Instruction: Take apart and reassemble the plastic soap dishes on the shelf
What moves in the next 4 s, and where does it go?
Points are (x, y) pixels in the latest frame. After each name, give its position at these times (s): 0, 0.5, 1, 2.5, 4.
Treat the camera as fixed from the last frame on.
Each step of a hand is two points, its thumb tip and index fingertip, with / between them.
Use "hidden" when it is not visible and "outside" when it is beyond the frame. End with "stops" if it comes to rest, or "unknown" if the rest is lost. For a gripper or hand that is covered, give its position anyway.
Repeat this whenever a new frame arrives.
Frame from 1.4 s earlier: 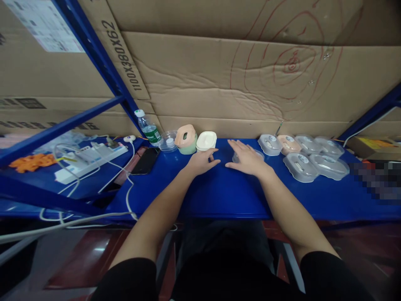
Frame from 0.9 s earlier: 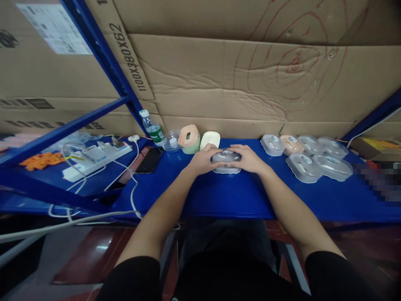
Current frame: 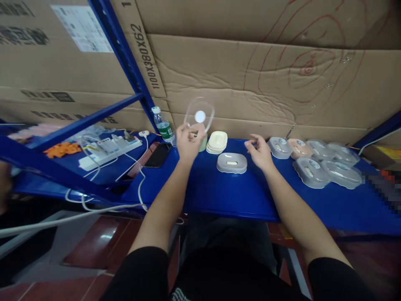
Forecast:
clear soap dish lid: (200, 116) (178, 136) stops
gray slotted soap tray: (232, 163) (232, 163) (230, 163) (241, 144) (195, 131)
left hand: (203, 136)/(196, 134) (184, 138)/(173, 134) (183, 136)/(164, 133) (232, 165)/(230, 148) (198, 141)/(192, 137)
right hand: (245, 142)/(248, 135) (237, 158)/(237, 147) (233, 175)/(232, 149) (252, 135)/(254, 142) (239, 146)/(241, 146)

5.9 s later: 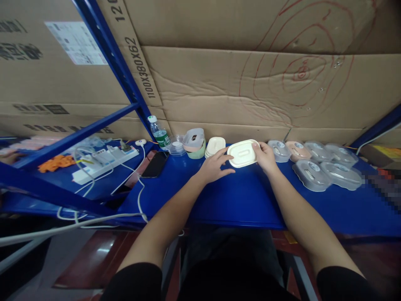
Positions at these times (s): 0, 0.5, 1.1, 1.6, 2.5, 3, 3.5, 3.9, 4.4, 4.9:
cream soap dish base: (243, 154) (221, 138) (218, 145) (218, 144) (214, 145) stops
clear soap dish lid: (279, 150) (279, 150) (279, 150) (279, 150) (237, 160) (235, 154) (214, 131) (174, 138) (178, 142) (176, 143)
gray slotted soap tray: (279, 153) (279, 153) (279, 153) (279, 153) (237, 163) (235, 168) (235, 168) (235, 168) (234, 168) (232, 161)
left hand: (234, 170)/(232, 159) (220, 153)/(217, 151) (220, 156)/(212, 146) (216, 154)/(216, 152) (218, 155)/(218, 151) (224, 156)/(224, 150) (219, 154)/(211, 149) (174, 139)/(168, 137) (186, 140)/(183, 137) (231, 171)/(229, 153)
right hand: (252, 143)/(250, 148) (230, 161)/(232, 150) (221, 171)/(222, 149) (222, 171)/(227, 148) (234, 170)/(234, 153) (240, 153)/(242, 147) (257, 139)/(254, 136) (238, 154)/(239, 147) (230, 177)/(230, 155) (232, 168)/(231, 152)

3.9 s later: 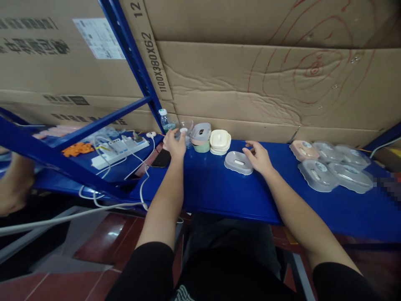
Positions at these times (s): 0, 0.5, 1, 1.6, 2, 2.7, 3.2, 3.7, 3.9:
gray slotted soap tray: (239, 163) (238, 162) (237, 155) (247, 146) (203, 121) (200, 130) stops
cream soap dish base: hidden hidden (239, 168) (239, 168) (236, 166) (235, 154) (234, 140) (235, 138) (231, 131)
left hand: (182, 132)/(177, 130) (193, 133)/(191, 130) (235, 165)/(235, 147) (238, 167)/(236, 146) (205, 136)/(200, 132) (202, 135)/(195, 128) (239, 158)/(236, 154) (233, 153)/(234, 151) (224, 147)/(225, 146)
right hand: (243, 149)/(244, 142) (234, 171)/(235, 150) (237, 163)/(236, 147) (259, 135)/(256, 143) (235, 162)/(236, 150) (238, 167)/(236, 153) (242, 145)/(232, 144) (239, 146)/(230, 149) (237, 147)/(230, 147)

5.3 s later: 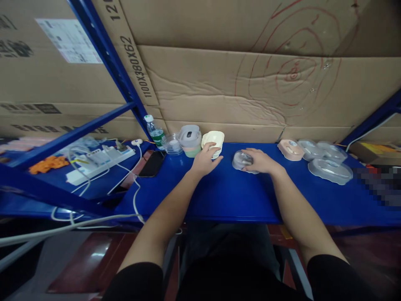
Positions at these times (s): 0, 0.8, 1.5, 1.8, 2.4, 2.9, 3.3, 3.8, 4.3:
clear soap dish lid: (246, 160) (235, 148) (188, 144) (169, 142) (170, 142) stops
gray slotted soap tray: (246, 163) (236, 167) (236, 167) (236, 167) (236, 166) (234, 167) (233, 158) (238, 151) (236, 152)
right hand: (243, 169)/(240, 150) (254, 135)/(245, 134) (240, 153)/(240, 145) (238, 157)/(237, 149) (237, 161)/(236, 150) (237, 178)/(233, 154) (235, 168)/(232, 149) (254, 148)/(248, 141) (252, 137)/(248, 141)

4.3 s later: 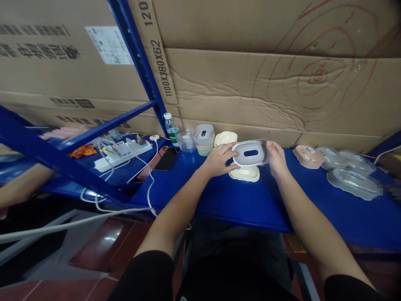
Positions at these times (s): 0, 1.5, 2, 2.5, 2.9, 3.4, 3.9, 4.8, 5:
gray slotted soap tray: (250, 153) (202, 130) stops
cream soap dish base: (244, 173) (245, 141) (225, 138) stops
clear soap dish lid: (308, 155) (308, 155) (308, 155) (308, 155) (308, 155) (272, 158) (259, 161) (213, 122) (186, 125)
pink slotted soap tray: (308, 157) (308, 157) (308, 157) (308, 157) (308, 157) (271, 161) (257, 169) stops
left hand: (240, 166)/(238, 155) (207, 140)/(190, 128) (207, 141)/(192, 129) (207, 141)/(191, 129) (209, 138)/(192, 125) (236, 155)/(229, 139) (243, 163)/(239, 147) (210, 140)/(201, 130) (188, 132)/(176, 124)
right hand: (268, 140)/(262, 144) (252, 145)/(252, 148) (224, 140)/(235, 136) (217, 145)/(231, 131) (272, 146)/(285, 131) (268, 162)/(271, 151) (261, 171)/(258, 156) (277, 152)/(272, 150) (273, 154)/(270, 152)

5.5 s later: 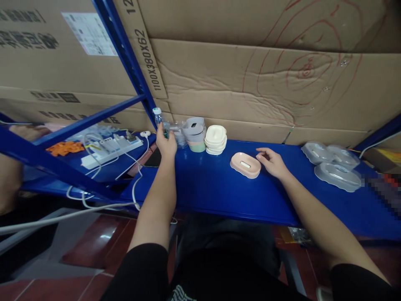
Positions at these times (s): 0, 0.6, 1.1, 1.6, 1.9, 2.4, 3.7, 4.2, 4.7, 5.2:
pink slotted soap tray: (246, 165) (245, 164) (243, 164) (247, 157) (248, 153) (189, 108) (191, 121) stops
cream soap dish base: hidden hidden hidden (239, 171) (239, 171) (239, 170) (215, 130) stops
gray soap dish with clear lid: (338, 176) (338, 176) (338, 176) (338, 176) (338, 176) (338, 176) (338, 176) (338, 176) (312, 173) (257, 165)
left hand: (172, 131)/(162, 122) (183, 131)/(177, 124) (238, 177)/(241, 155) (234, 160)/(237, 150) (238, 167)/(238, 147) (193, 130)/(186, 126) (196, 135)/(183, 123) (198, 135)/(183, 123) (213, 141)/(205, 129) (223, 149)/(221, 141)
right hand: (256, 156)/(256, 151) (248, 178)/(244, 159) (247, 174)/(245, 165) (266, 155)/(258, 159) (258, 150)/(259, 153) (245, 177)/(238, 161) (217, 140)/(214, 138) (241, 142)/(245, 130) (284, 167)/(293, 155) (253, 175)/(250, 158)

